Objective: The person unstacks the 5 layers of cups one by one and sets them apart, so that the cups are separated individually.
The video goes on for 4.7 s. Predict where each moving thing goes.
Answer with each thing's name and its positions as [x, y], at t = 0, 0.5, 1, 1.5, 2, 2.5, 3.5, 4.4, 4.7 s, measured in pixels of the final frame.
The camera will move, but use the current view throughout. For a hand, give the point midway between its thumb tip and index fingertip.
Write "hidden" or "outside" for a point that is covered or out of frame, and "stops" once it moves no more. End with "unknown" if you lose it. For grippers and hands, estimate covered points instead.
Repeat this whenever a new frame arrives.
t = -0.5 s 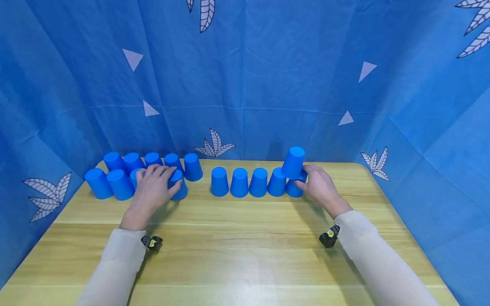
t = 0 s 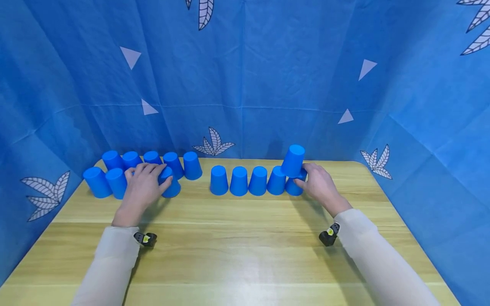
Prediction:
blue plastic cup: [293, 161] [293, 161] [293, 161] [293, 161] [293, 161] [293, 161] [293, 161] [268, 158] [246, 162]
left hand: [171, 171] [166, 172] [172, 170] [186, 173] [219, 169] [253, 161] [300, 151] [275, 148] [251, 152]

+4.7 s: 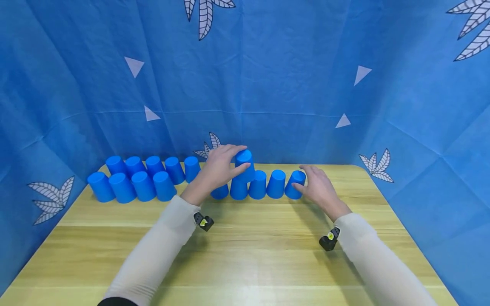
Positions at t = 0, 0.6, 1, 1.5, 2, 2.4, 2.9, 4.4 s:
blue plastic cup: [245, 166] [206, 179] [188, 181] [184, 184] [187, 187] stops
left hand: [250, 156] [213, 170] [193, 169] [188, 170] [191, 174] [191, 177] [208, 174] [222, 178]

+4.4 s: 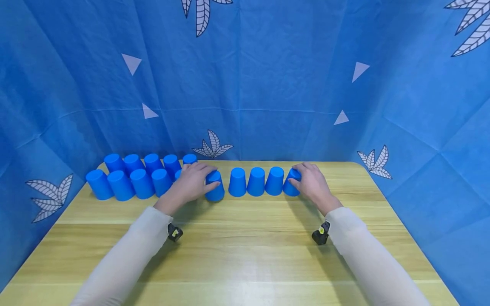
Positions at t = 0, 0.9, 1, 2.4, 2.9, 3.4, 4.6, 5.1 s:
blue plastic cup: [214, 186] [176, 205] [169, 207] [86, 210] [84, 208] stops
left hand: [221, 175] [181, 194] [173, 196] [85, 195] [83, 194] [94, 189] [185, 180] [215, 178]

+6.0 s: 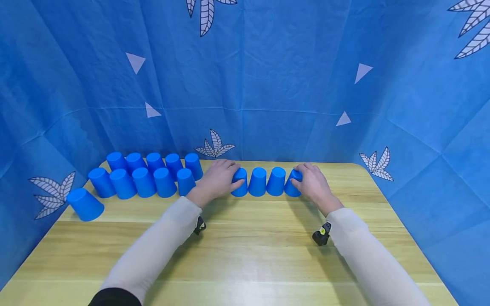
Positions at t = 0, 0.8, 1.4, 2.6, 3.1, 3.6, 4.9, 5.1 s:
blue plastic cup: [240, 183] [235, 187] [217, 196] [151, 208] [116, 205] [109, 206] stops
left hand: [244, 173] [242, 177] [224, 186] [154, 198] [120, 194] [112, 192] [177, 184] [198, 182]

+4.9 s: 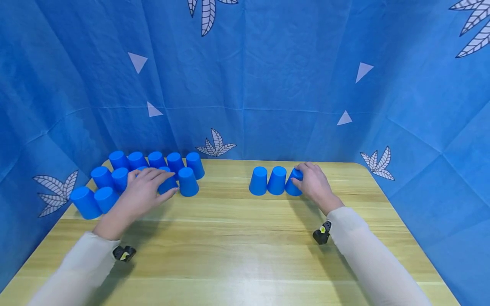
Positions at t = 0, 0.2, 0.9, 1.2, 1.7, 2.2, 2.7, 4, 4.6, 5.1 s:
blue plastic cup: [258, 181] [258, 181] [258, 181] [258, 181] [259, 182] [257, 184] [241, 191] [162, 203] [133, 203] [135, 203]
left hand: [179, 183] [200, 181] [244, 178] [255, 175] [265, 172] [264, 175] [248, 181] [166, 192] [138, 191] [138, 191]

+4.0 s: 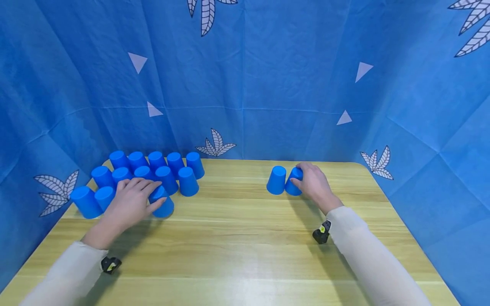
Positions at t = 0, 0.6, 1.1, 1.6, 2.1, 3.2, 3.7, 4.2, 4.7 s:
blue plastic cup: [162, 202] [133, 202] stops
left hand: [166, 192] [138, 190] [138, 191] [149, 187] [183, 183] [254, 177] [273, 174] [282, 172] [283, 172]

